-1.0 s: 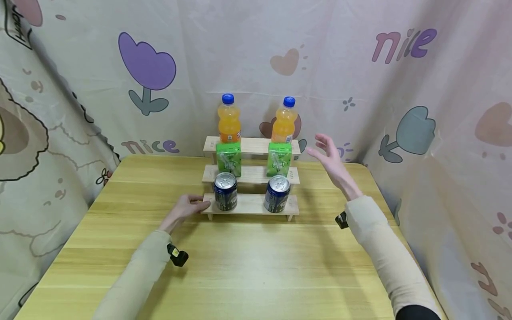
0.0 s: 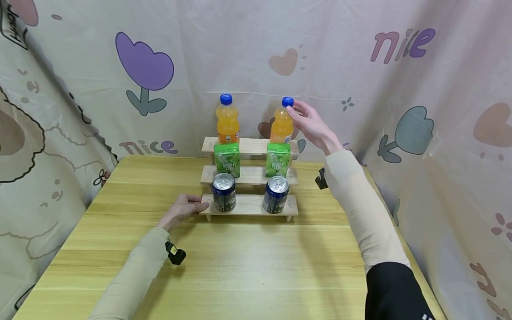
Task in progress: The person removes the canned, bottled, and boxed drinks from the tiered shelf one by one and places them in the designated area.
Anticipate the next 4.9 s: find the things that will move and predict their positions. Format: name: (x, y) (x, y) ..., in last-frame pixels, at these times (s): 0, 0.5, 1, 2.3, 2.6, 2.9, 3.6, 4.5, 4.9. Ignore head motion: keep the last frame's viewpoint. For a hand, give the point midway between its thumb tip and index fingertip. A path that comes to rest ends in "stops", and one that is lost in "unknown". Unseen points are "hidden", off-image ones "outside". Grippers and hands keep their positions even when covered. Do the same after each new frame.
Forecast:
orange soda bottle with blue cap: (282, 124) (282, 123) (286, 122) (337, 142) (335, 156) (332, 167) (331, 172) stops
right hand: (284, 104) (280, 104) (283, 101) (342, 122) (339, 140) (336, 151) (335, 157) (334, 136) (306, 126)

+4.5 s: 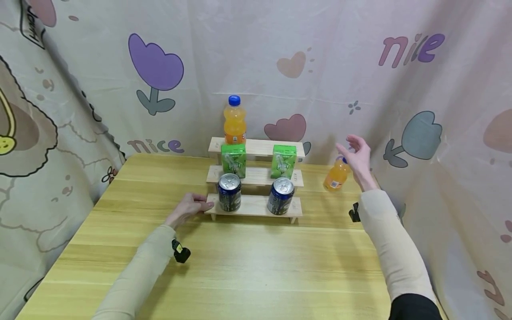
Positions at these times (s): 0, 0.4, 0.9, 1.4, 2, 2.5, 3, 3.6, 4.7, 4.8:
orange soda bottle with blue cap: (234, 122) (234, 122) (234, 122) (234, 122) (234, 122) (235, 122) (240, 119) (279, 110) (320, 151) (319, 156)
right hand: (341, 139) (313, 129) (277, 119) (250, 111) (232, 105) (225, 101) (231, 98) (276, 83) (322, 133) (321, 139)

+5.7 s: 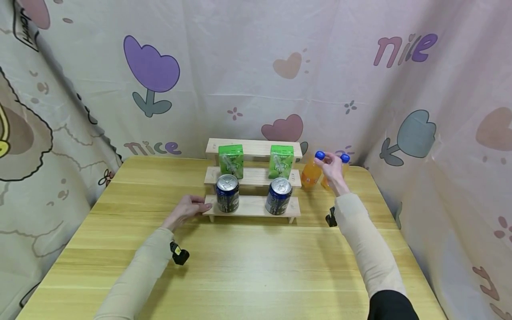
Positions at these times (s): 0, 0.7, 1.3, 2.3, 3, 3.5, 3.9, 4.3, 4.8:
green drink carton: (281, 162) (281, 162) (281, 162) (287, 160) (327, 174) (341, 186) (340, 189) stops
right hand: (314, 156) (314, 154) (288, 150) (288, 149) (332, 165) (345, 178) (345, 181) stops

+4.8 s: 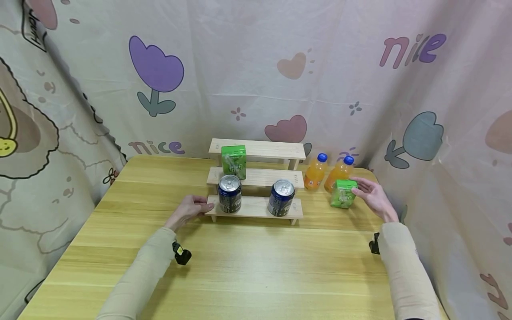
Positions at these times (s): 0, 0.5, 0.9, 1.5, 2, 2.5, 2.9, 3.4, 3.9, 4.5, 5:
green drink carton: (234, 162) (234, 162) (234, 162) (234, 162) (234, 162) (234, 162) (234, 162) (237, 157) (276, 147) (322, 168) (320, 185)
right hand: (348, 184) (352, 185) (354, 170) (310, 157) (268, 152) (240, 151) (232, 152) (236, 147) (279, 137) (326, 159) (324, 177)

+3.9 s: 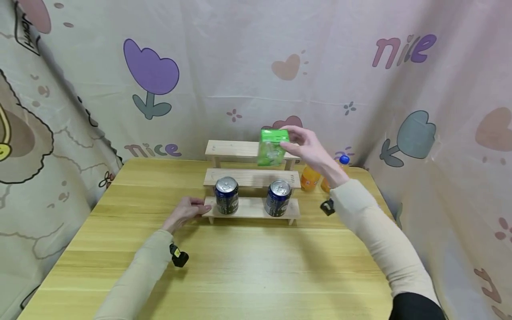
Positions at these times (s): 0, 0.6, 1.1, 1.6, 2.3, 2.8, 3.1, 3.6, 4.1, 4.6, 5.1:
green drink carton: (272, 148) (317, 167) (316, 184) (313, 190) stops
right hand: (275, 138) (322, 159) (320, 177) (317, 183) (320, 183) (324, 182) (319, 182) (293, 189) (274, 193) (273, 193) (279, 193)

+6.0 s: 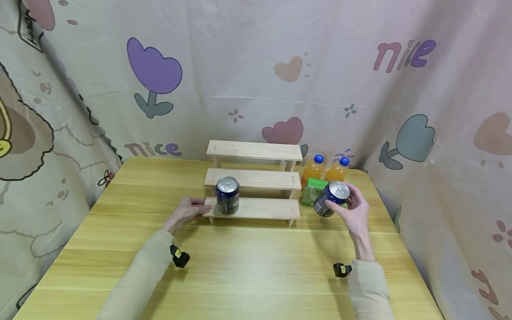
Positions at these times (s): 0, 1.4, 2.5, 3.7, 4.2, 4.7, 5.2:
dark blue drink can: (331, 199) (348, 212) stops
dark blue drink can: (228, 196) (228, 196) (228, 196) (227, 195) (235, 194) (282, 198) (315, 203)
right hand: (332, 194) (349, 207) (277, 181) (221, 188) (230, 186) (280, 192) (315, 197)

